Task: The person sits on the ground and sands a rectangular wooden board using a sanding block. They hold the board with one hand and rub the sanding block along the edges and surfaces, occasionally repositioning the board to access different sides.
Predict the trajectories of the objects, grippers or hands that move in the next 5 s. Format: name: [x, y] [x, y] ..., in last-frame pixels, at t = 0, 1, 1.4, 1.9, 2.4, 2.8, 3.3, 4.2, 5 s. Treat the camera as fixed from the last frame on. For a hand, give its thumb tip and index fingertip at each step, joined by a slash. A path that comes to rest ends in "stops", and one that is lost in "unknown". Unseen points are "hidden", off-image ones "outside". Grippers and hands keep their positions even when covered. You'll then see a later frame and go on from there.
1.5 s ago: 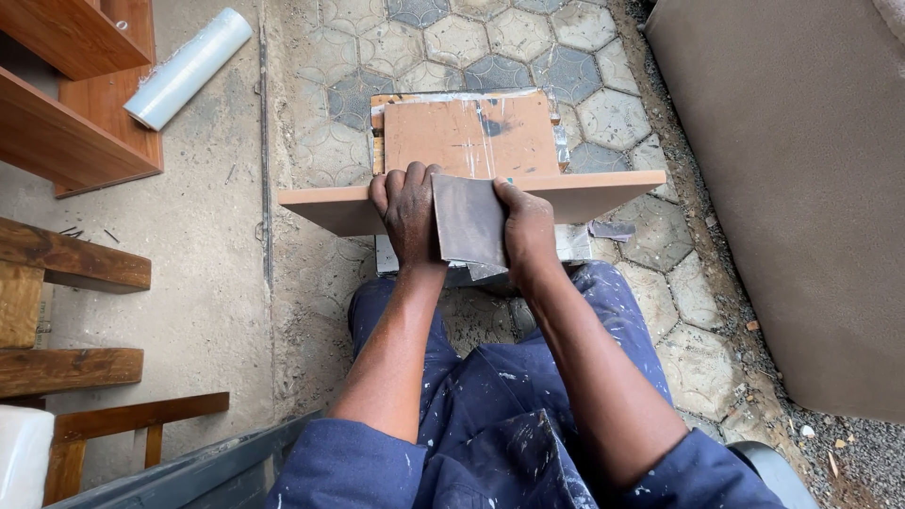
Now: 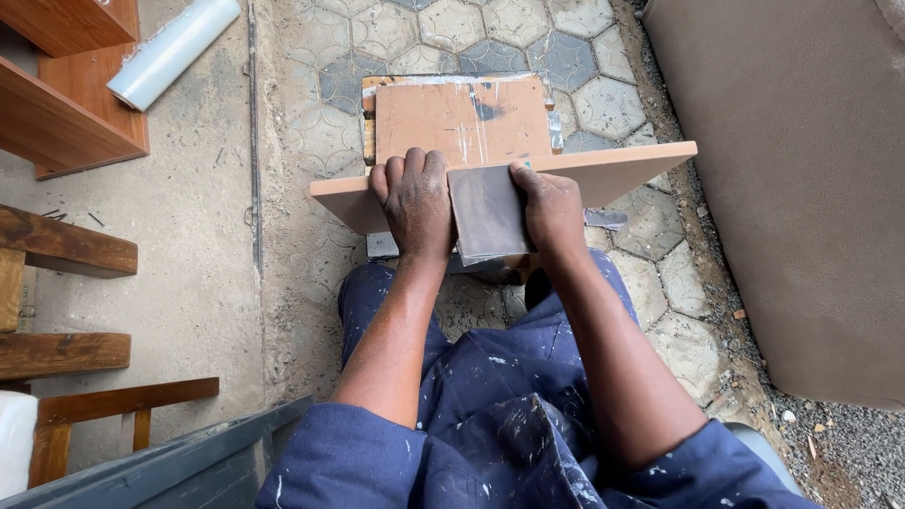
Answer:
gray sandpaper pad: [491, 213] [601, 209] [571, 216] [523, 228] [610, 175] [602, 202] [580, 211] [547, 224] [597, 207]
left hand: [455, 174]/[436, 174] [507, 202]/[462, 187] [513, 202]/[463, 185] [481, 190]/[457, 185] [506, 194]/[463, 176] [502, 196]/[464, 178] [488, 193]/[462, 177] stops
right hand: [517, 169]/[514, 190] [592, 165]/[604, 190] [564, 175]/[569, 196] [515, 189]/[533, 209] [602, 205]/[603, 128] [581, 218]/[566, 162] [545, 211]/[531, 174] [529, 232]/[492, 182] [557, 205]/[540, 168]

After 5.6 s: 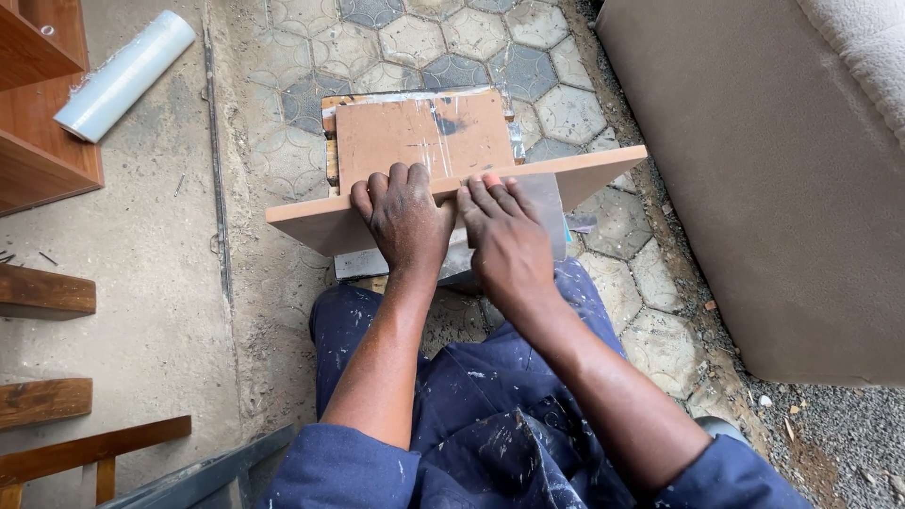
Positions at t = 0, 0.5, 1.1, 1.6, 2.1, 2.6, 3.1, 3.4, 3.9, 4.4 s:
rectangular wooden board: [457, 206] [458, 203] [454, 206] [455, 202] [459, 203] [458, 196] [460, 199] [479, 194] stops
gray sandpaper pad: [519, 219] [624, 194] [585, 197] [665, 185] [635, 194] [575, 195] [566, 199] [457, 200] [443, 205] [435, 207]
left hand: [453, 195]/[423, 188] [460, 202]/[424, 187] [480, 194]/[464, 183] [488, 199]/[463, 181] [413, 209]/[373, 193] [408, 198]/[381, 187] [359, 217]/[307, 197] [379, 208]/[333, 194] [379, 202]/[341, 195] [374, 198]/[344, 194]
right hand: [482, 221]/[458, 193] [587, 183]/[575, 149] [538, 206]/[518, 170] [620, 172]/[616, 139] [591, 181]/[588, 146] [530, 183]/[520, 149] [535, 206]/[512, 164] [424, 214]/[400, 173] [416, 214]/[380, 180] [409, 219]/[371, 182]

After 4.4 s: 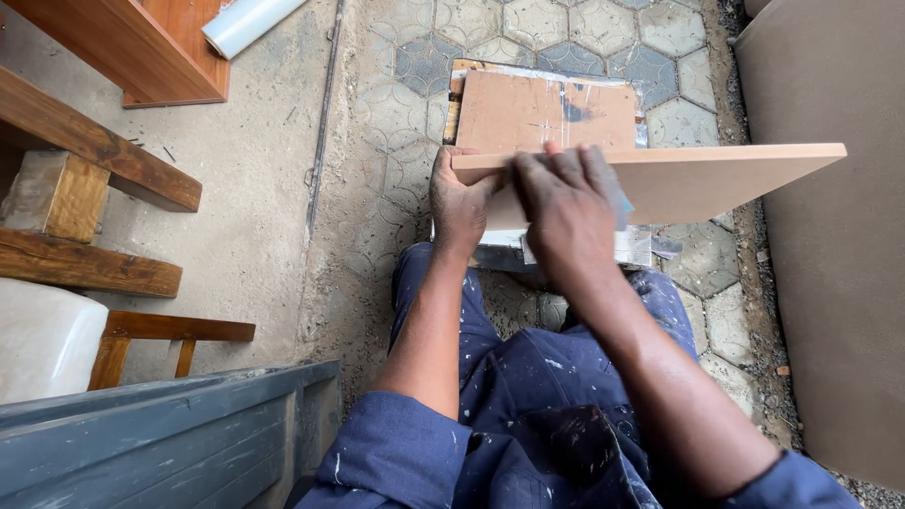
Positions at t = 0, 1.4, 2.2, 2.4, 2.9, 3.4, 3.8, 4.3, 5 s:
rectangular wooden board: [622, 187] [629, 189] [633, 182] [625, 178] [628, 174] [650, 188] [654, 186] [645, 189] [652, 193]
gray sandpaper pad: [577, 191] [579, 205] [536, 197] [625, 190] [604, 176] [584, 203] [602, 209] [534, 203] [696, 213]
left hand: [511, 167]/[483, 157] [517, 177]/[485, 167] [511, 160]/[500, 156] [459, 139]/[483, 136] [436, 140]/[481, 123] [529, 174]/[504, 170] [537, 180]/[508, 176] [548, 176]/[526, 180] [542, 179]/[503, 178]
right hand: [546, 197]/[520, 150] [542, 203]/[529, 164] [520, 232]/[501, 150] [594, 224]/[607, 143] [565, 192]/[562, 130] [545, 224]/[521, 168] [560, 215]/[542, 162] [485, 225]/[461, 180] [653, 208]/[642, 159]

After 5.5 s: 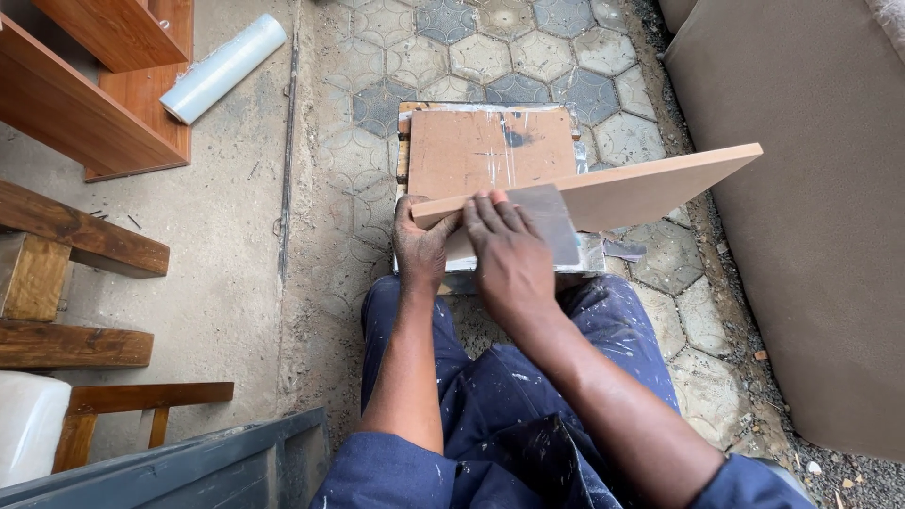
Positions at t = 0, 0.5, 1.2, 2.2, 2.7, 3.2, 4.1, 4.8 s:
rectangular wooden board: [568, 208] [570, 206] [572, 209] [569, 209] [569, 211] [530, 212] stops
gray sandpaper pad: [530, 228] [533, 219] [641, 216] [683, 218] [672, 206] [574, 224] [597, 218] [616, 212]
left hand: [472, 207]/[440, 208] [471, 208]/[438, 209] [555, 245]/[559, 193] [559, 204]/[544, 195] [564, 203]/[544, 195] [503, 199]/[499, 193] [518, 199]/[499, 200] [510, 204]/[503, 197]
right hand: [501, 248]/[464, 203] [506, 238]/[463, 206] [604, 226]/[581, 179] [644, 225]/[624, 177] [636, 225]/[606, 180] [528, 238]/[509, 202] [542, 230]/[518, 209] [576, 222]/[543, 201]

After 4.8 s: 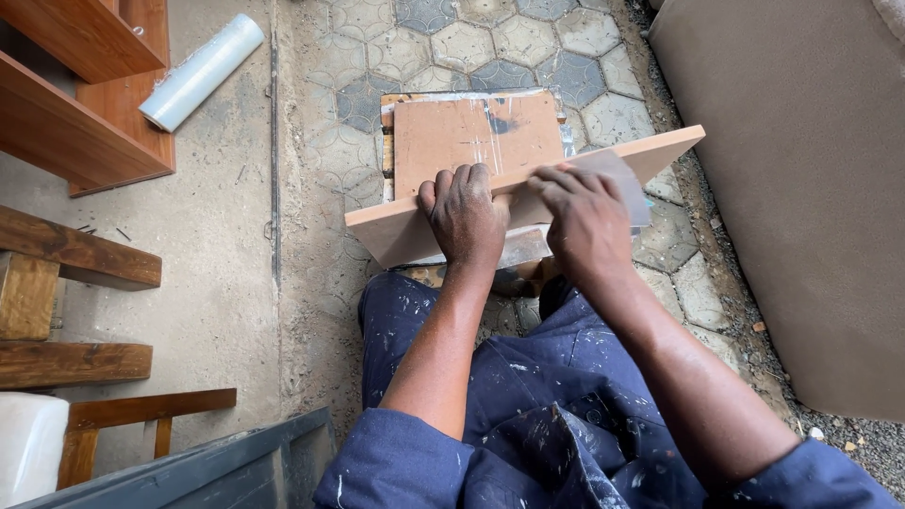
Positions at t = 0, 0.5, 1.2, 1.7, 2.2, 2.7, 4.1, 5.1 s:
gray sandpaper pad: [601, 192] [626, 192] [599, 195] [696, 177] [647, 182] [656, 181] [689, 183] [715, 164]
left hand: [495, 191]/[487, 185] [507, 197]/[489, 182] [502, 189]/[489, 184] [554, 190]/[528, 178] [574, 176]/[527, 175] [577, 176]/[532, 171] [569, 178]/[554, 162] [573, 174]/[555, 164]
right hand: [562, 205]/[528, 186] [585, 196]/[559, 175] [559, 217]/[525, 194] [658, 191]/[636, 151] [607, 203]/[574, 170] [613, 197]/[584, 165] [640, 180]/[618, 158] [664, 167]/[643, 150]

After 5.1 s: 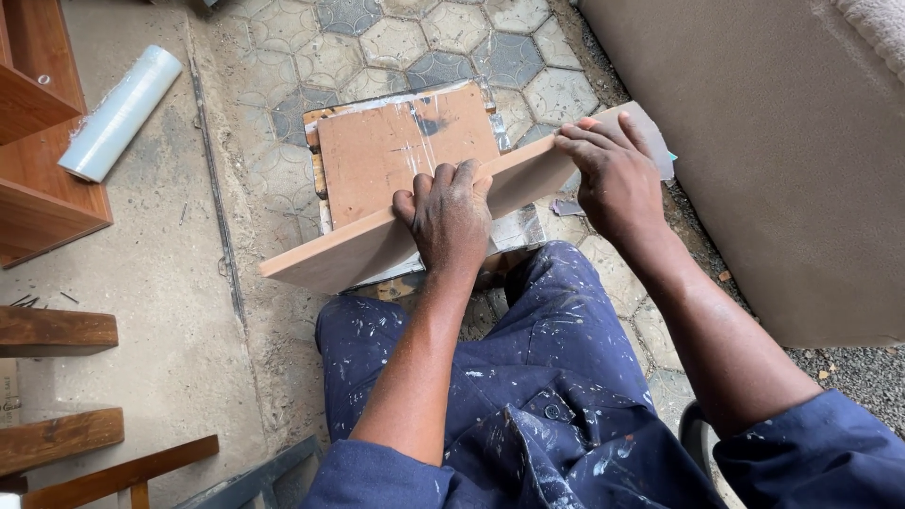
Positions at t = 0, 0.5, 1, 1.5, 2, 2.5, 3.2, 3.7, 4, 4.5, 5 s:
rectangular wooden board: [444, 211] [445, 210] [441, 210] [444, 211] [444, 204] [439, 207] [436, 211] [438, 211] [446, 202] [425, 198] [428, 193]
gray sandpaper pad: [628, 146] [635, 158] [571, 182] [609, 166] [545, 182] [504, 192] [485, 195] [520, 181] [501, 176] [391, 196] [526, 140]
left hand: [492, 177]/[474, 169] [494, 180]/[474, 170] [492, 181]/[475, 170] [493, 183]/[474, 169] [427, 211]/[393, 199] [424, 209]/[391, 193] [410, 202]/[400, 192] [370, 208]/[349, 195] [269, 214]/[285, 215] [215, 226]/[281, 205] [286, 189]/[286, 203]
right hand: [580, 155]/[557, 141] [590, 160]/[567, 144] [516, 199]/[488, 186] [557, 165]/[538, 144] [500, 203]/[485, 161] [460, 219]/[432, 195] [443, 219]/[417, 197] [474, 209]/[456, 169] [473, 225]/[455, 157] [372, 246]/[340, 193] [498, 165]/[500, 110]

